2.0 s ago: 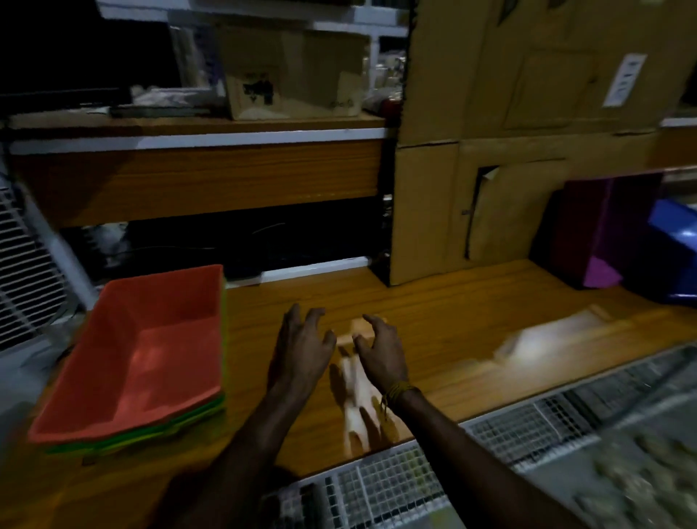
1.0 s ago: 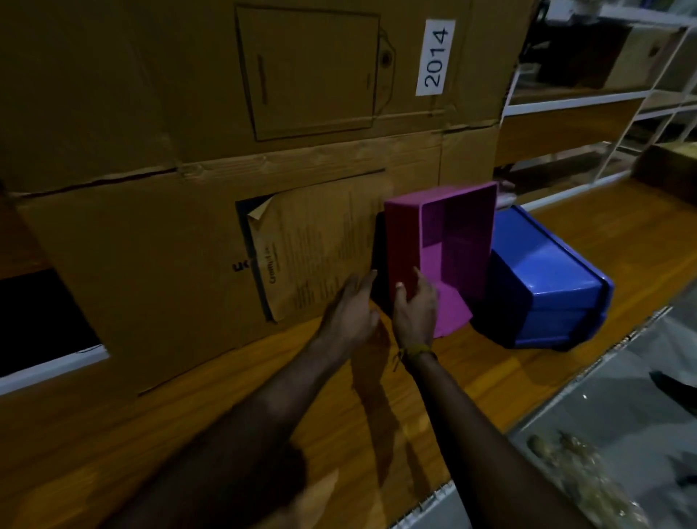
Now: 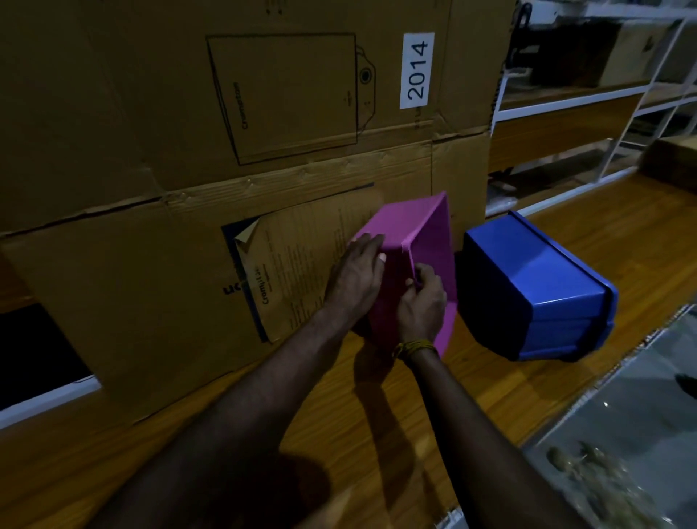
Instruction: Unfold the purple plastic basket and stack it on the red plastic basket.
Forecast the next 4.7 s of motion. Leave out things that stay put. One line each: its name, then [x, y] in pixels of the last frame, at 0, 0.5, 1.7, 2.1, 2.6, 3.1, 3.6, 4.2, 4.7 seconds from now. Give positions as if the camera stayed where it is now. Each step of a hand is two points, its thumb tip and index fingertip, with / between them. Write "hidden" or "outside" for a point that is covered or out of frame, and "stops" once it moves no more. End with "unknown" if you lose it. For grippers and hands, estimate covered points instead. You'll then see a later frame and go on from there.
purple plastic basket: [408, 267] [349, 321] outside outside outside outside outside outside outside
left hand: [380, 256]/[378, 241] [303, 325]/[307, 294] outside outside outside outside outside outside outside
right hand: [412, 287]/[411, 270] [361, 354]/[367, 359] outside outside outside outside outside outside outside

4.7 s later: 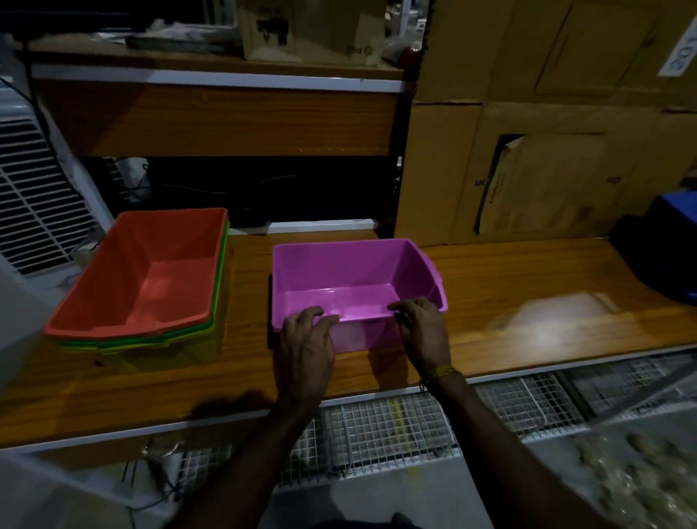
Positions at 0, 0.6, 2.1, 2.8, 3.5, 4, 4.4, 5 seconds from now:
purple plastic basket: [355, 291] [366, 288] [400, 277] [404, 273] [374, 278] [346, 278] [318, 283] [220, 193]
left hand: [322, 336]/[334, 319] [376, 325]/[369, 320] [325, 270]/[318, 260] [341, 277]/[326, 270] [322, 310]/[317, 307] [308, 298]/[298, 289] [294, 299]/[291, 286] [208, 220]/[209, 196]
right hand: [399, 321]/[390, 309] [433, 317]/[424, 311] [432, 241]/[417, 257] [431, 255]/[421, 269] [406, 279]/[394, 281] [383, 285]/[378, 281] [358, 290]/[356, 286] [290, 222]/[301, 209]

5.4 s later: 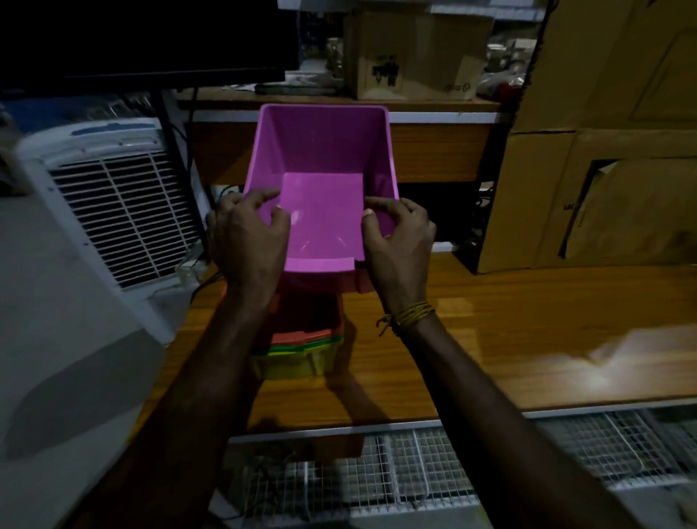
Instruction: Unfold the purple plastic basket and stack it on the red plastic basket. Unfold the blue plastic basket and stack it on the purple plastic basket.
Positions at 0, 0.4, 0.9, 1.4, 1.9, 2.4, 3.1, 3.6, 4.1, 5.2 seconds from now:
purple plastic basket: [322, 196] [279, 229] [284, 270] [276, 278] [256, 272] stops
left hand: [274, 207]/[272, 188] [224, 237]/[221, 222] [241, 281]/[236, 269] [301, 288]/[290, 271] [499, 309]/[485, 286] [681, 353]/[664, 323] outside outside outside outside
right hand: [369, 213]/[367, 202] [312, 243]/[307, 231] [313, 288]/[307, 277] [355, 297]/[357, 280] [538, 315]/[538, 296] outside outside outside outside outside

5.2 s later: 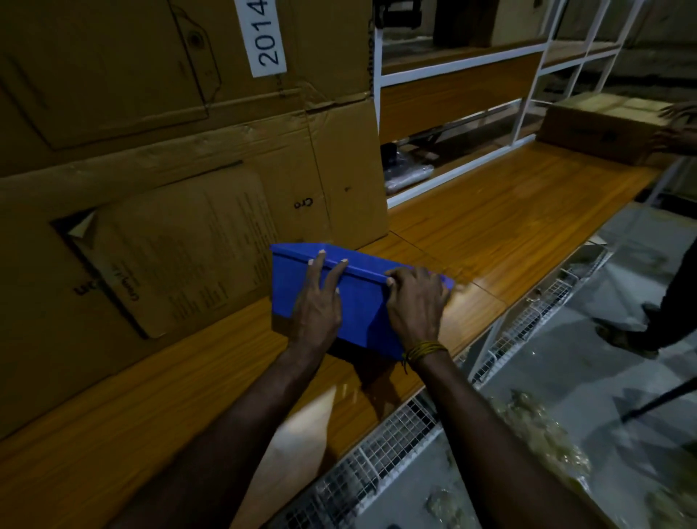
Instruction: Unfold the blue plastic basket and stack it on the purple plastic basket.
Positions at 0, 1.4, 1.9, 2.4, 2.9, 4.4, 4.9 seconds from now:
blue plastic basket: [354, 299] [131, 468] outside outside outside outside outside
left hand: [335, 291]/[340, 262] outside outside outside unknown
right hand: [393, 279]/[392, 276] outside/[193, 458] outside outside outside outside outside

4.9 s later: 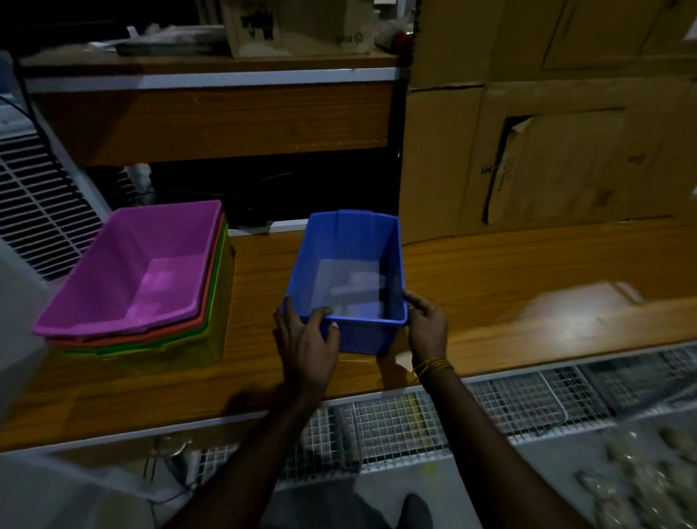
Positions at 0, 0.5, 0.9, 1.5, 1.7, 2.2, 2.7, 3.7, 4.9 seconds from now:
blue plastic basket: [348, 280] [349, 295] [352, 286] [350, 279] [352, 288] [358, 282] [363, 288] [333, 294] [343, 288]
left hand: [334, 327]/[330, 314] [358, 346]/[350, 328] [333, 317]/[332, 316] [341, 340]/[332, 341] [313, 336]/[304, 339] [326, 317]/[311, 297] [368, 333]/[366, 330] [258, 263]/[260, 241] [306, 305]/[300, 295]
right hand: [409, 311]/[402, 294] [422, 336]/[408, 316] [400, 329]/[393, 313] [382, 314]/[382, 299] [405, 301]/[402, 292] [411, 314]/[410, 309] [427, 313]/[421, 304] [434, 245]/[421, 240] [404, 290]/[395, 300]

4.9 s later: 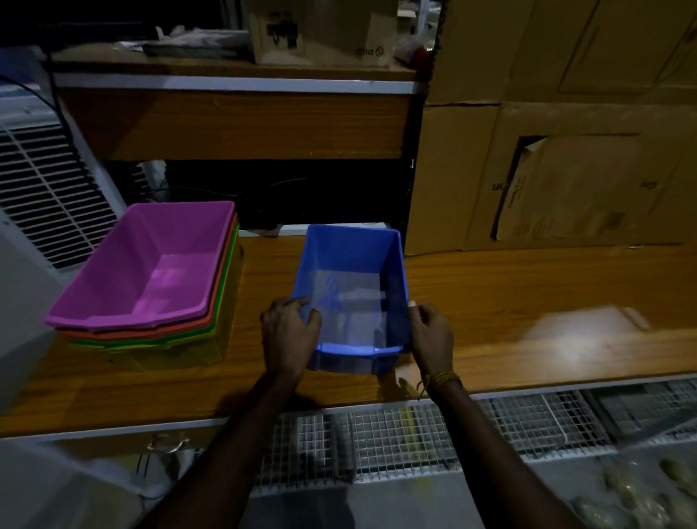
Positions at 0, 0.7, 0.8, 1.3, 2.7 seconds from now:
blue plastic basket: [351, 297] [345, 250] [324, 216] [100, 155] [130, 261]
left hand: [313, 311]/[308, 300] [300, 242]/[299, 234] [276, 216]/[275, 205] outside/[13, 149] [79, 274]/[79, 263]
right hand: [412, 303]/[402, 311] [391, 242]/[392, 240] [378, 218]/[384, 211] [176, 178]/[195, 161] [178, 274]/[190, 257]

